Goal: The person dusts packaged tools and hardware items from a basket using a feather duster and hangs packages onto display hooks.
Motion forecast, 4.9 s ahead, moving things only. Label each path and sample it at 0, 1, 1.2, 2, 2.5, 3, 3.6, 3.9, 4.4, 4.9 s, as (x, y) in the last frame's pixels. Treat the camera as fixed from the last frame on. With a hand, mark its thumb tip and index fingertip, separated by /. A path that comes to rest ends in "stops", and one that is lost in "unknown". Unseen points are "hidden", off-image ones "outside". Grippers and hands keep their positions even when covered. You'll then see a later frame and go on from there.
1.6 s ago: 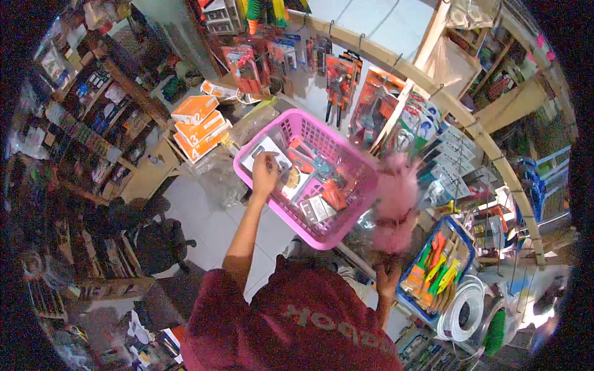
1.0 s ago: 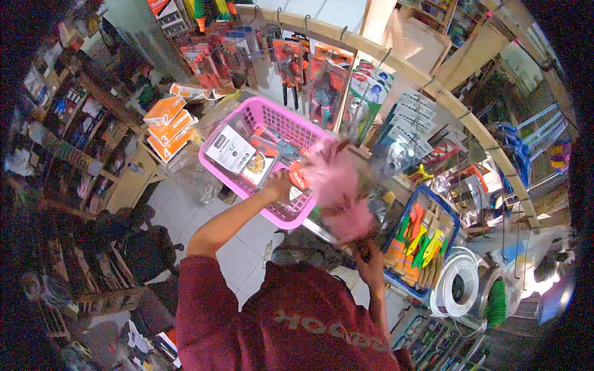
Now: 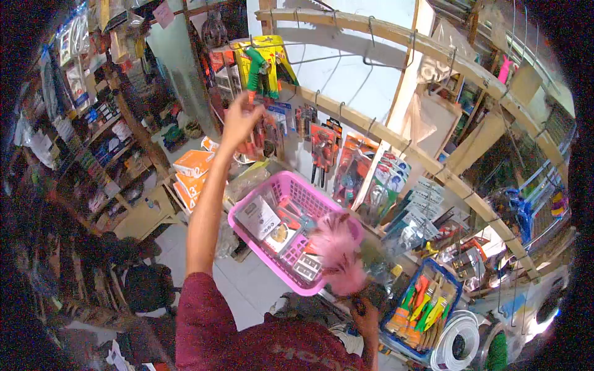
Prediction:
pink feather duster: (341, 255) (338, 248) (339, 250) (338, 258) (328, 254) (327, 254) (323, 251) (326, 254) (367, 264) (351, 270)
red and white Makita blade package: (226, 70) (218, 73) (213, 72) (237, 78) (232, 74) (229, 76) (221, 71) (223, 67) (229, 74) (229, 74)
left hand: (261, 108)/(252, 96) (238, 47)/(247, 44) (224, 46)/(233, 39) (253, 43)/(245, 43) (249, 44)/(241, 39) (242, 46)/(238, 45) (237, 75)/(202, 56) (240, 69)/(208, 48) (307, 246)/(315, 226) (312, 268)/(316, 256)
right hand: (352, 307)/(357, 301) (338, 300)/(343, 296) (342, 299)/(347, 296) (332, 308)/(336, 311) (320, 305)/(326, 307) (322, 305)/(324, 306) (320, 299)/(324, 300) (325, 305)/(330, 304) (349, 313)/(352, 315) (362, 318)/(367, 316)

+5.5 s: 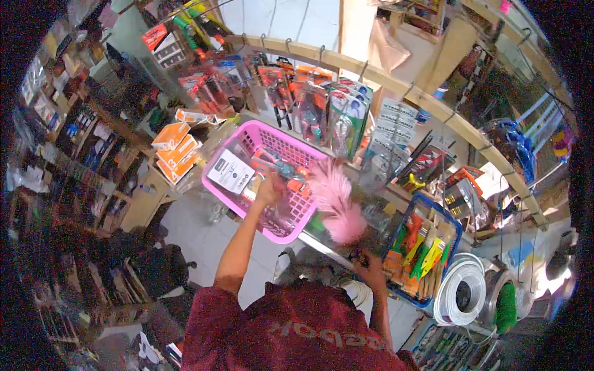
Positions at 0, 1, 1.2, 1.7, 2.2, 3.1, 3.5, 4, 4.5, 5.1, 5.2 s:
pink feather duster: (337, 204) (308, 185) (294, 206) (283, 209) (276, 195) (291, 191) (293, 209) (282, 214) (303, 195) (257, 261) (253, 232)
red and white Makita blade package: (274, 197) (258, 197) (264, 211) (252, 194) (243, 187) (221, 183) (266, 217) (273, 200) (249, 184) (217, 215) (220, 222)
white-labelled grinding disc package: (239, 176) (239, 176) (239, 176) (239, 176) (239, 176) (243, 170) (229, 164) stops
left hand: (281, 191)/(271, 172) (230, 188)/(256, 180) (245, 196)/(266, 188) (232, 177)/(251, 171) (222, 168)/(245, 161) (206, 167)/(215, 166) (250, 193)/(269, 188) (250, 182)/(273, 176) (224, 176)/(248, 165) (193, 205)/(216, 196) (197, 216)/(219, 209)
right hand: (354, 260)/(359, 256) (321, 246)/(327, 240) (317, 258)/(323, 251) (289, 265)/(298, 258) (292, 253)/(299, 242) (316, 246)/(320, 237) (322, 258)/(328, 249) (307, 265)/(313, 254) (300, 255)/(312, 242) (300, 253)/(301, 247) (297, 245)/(302, 239)

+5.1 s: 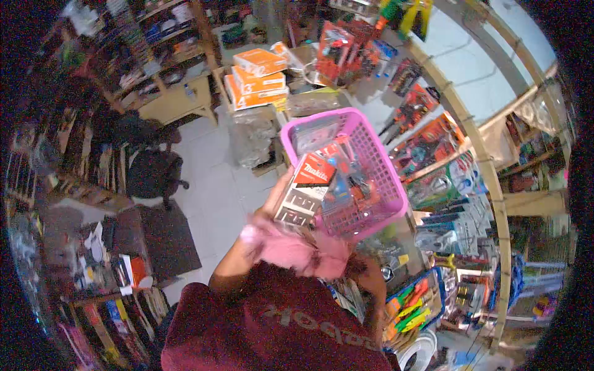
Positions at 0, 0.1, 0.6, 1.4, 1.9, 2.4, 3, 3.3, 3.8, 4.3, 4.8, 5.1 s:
pink feather duster: (299, 250) (317, 223) (316, 247) (308, 219) (287, 198) (327, 188) (342, 219) (341, 232) (336, 259) (302, 247) (294, 179) (289, 177)
red and white Makita blade package: (305, 192) (299, 199) (304, 216) (288, 180) (267, 155) (281, 167) (319, 222) (313, 221) (301, 218) (288, 216) (243, 183) (235, 170)
left hand: (292, 168)/(322, 175) (284, 180)/(309, 186) (287, 200)/(308, 200) (291, 175)/(304, 169) (268, 136)/(287, 146) (283, 148)/(299, 161) (317, 198)/(334, 195) (337, 252)/(344, 220) (309, 241)/(310, 223) (286, 236)/(277, 196) (250, 210)/(237, 161) (232, 194)/(231, 154)
right hand: (347, 268)/(350, 262) (355, 262)/(360, 258) (373, 259)/(374, 252) (365, 245)/(367, 242) (343, 218)/(345, 212) (352, 239)/(354, 233) (382, 262)/(384, 257) (369, 284)/(372, 280) (367, 278)/(373, 270) (341, 257)/(348, 244) (317, 221)/(327, 214) (315, 219)/(323, 209)

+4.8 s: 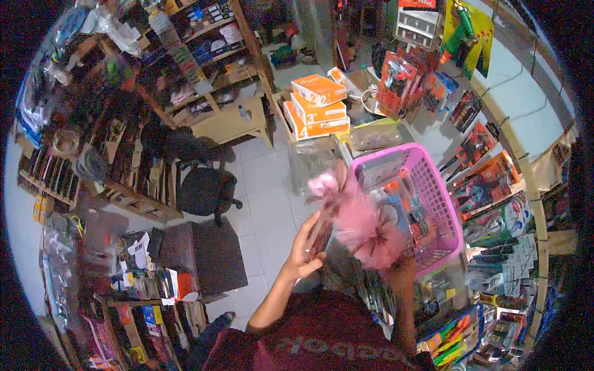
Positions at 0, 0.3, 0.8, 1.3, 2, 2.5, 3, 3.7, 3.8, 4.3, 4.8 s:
pink feather duster: (362, 221) (355, 216) (338, 235) (387, 227) (394, 281) (378, 305) (358, 259) (327, 261) (346, 230) (347, 275) (355, 267)
red and white Makita blade package: (320, 234) (310, 218) (323, 226) (336, 234) (347, 290) (332, 300) (295, 280) (282, 215) (284, 217) (344, 251) (340, 239)
left hand: (325, 260)/(314, 211) (307, 242)/(307, 201) (301, 218)/(311, 189) (319, 238)/(331, 206) (329, 298)/(342, 266) (311, 312)/(333, 269) (270, 289)/(285, 246) (242, 214)/(294, 185) (249, 214)/(298, 181) (288, 259)/(352, 213) (339, 274)/(383, 250)
right hand: (381, 263)/(390, 256) (377, 258)/(386, 249) (374, 261)/(388, 249) (402, 276)/(412, 271) (444, 293)/(443, 287) (444, 284)/(443, 276) (421, 255)/(425, 255) (371, 282)/(375, 271) (375, 274)/(379, 263) (391, 294)/(394, 284) (390, 314)/(393, 309)

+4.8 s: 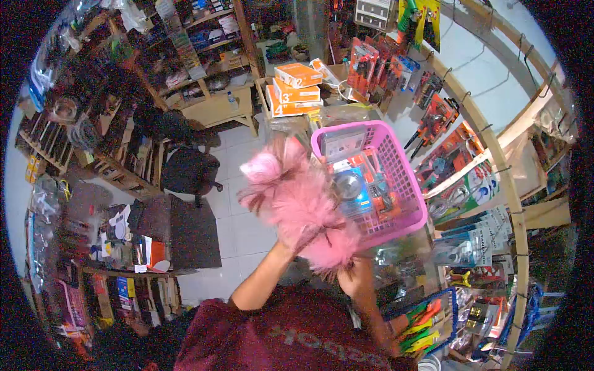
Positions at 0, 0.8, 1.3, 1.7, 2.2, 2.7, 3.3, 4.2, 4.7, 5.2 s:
pink feather duster: (302, 209) (311, 185) (316, 137) (310, 140) (323, 145) (300, 174) (361, 195) (366, 195) (371, 250) (375, 282)
red and white Makita blade package: (276, 158) (280, 158) (282, 130) (274, 116) (267, 99) (280, 97) (359, 168) (367, 156) (412, 235) (425, 268)
left hand: (274, 191)/(323, 183) (250, 164)/(289, 148) (255, 131)/(289, 128) (252, 102)/(285, 108) (238, 96)/(273, 90) (245, 104)/(276, 99) (337, 146)/(365, 142) (345, 133)/(373, 137) (400, 191)/(418, 215) (427, 228)/(434, 258)
right hand: (339, 265)/(342, 259) (336, 242)/(342, 235) (329, 183)/(337, 176) (321, 185)/(327, 174) (315, 190)/(323, 188) (313, 211)/(320, 209) (360, 260)/(362, 258) (347, 258)/(354, 256) (338, 286)/(343, 286) (329, 305)/(333, 304)

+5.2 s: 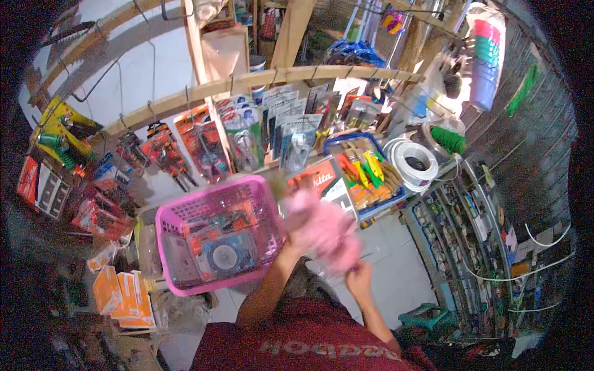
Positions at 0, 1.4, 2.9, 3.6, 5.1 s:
pink feather duster: (323, 229) (248, 280) (252, 302) (237, 232) (245, 206)
red and white Makita blade package: (322, 195) (267, 328) (212, 312) (243, 296) (22, 207)
left hand: (284, 194)/(312, 183) (244, 345)/(244, 324) (221, 354)/(213, 330) (252, 327)/(230, 293) unknown
right hand: (349, 267)/(347, 264) (303, 258)/(291, 251) (279, 242)/(271, 244) (292, 207)/(282, 202) (289, 232)/(288, 229)

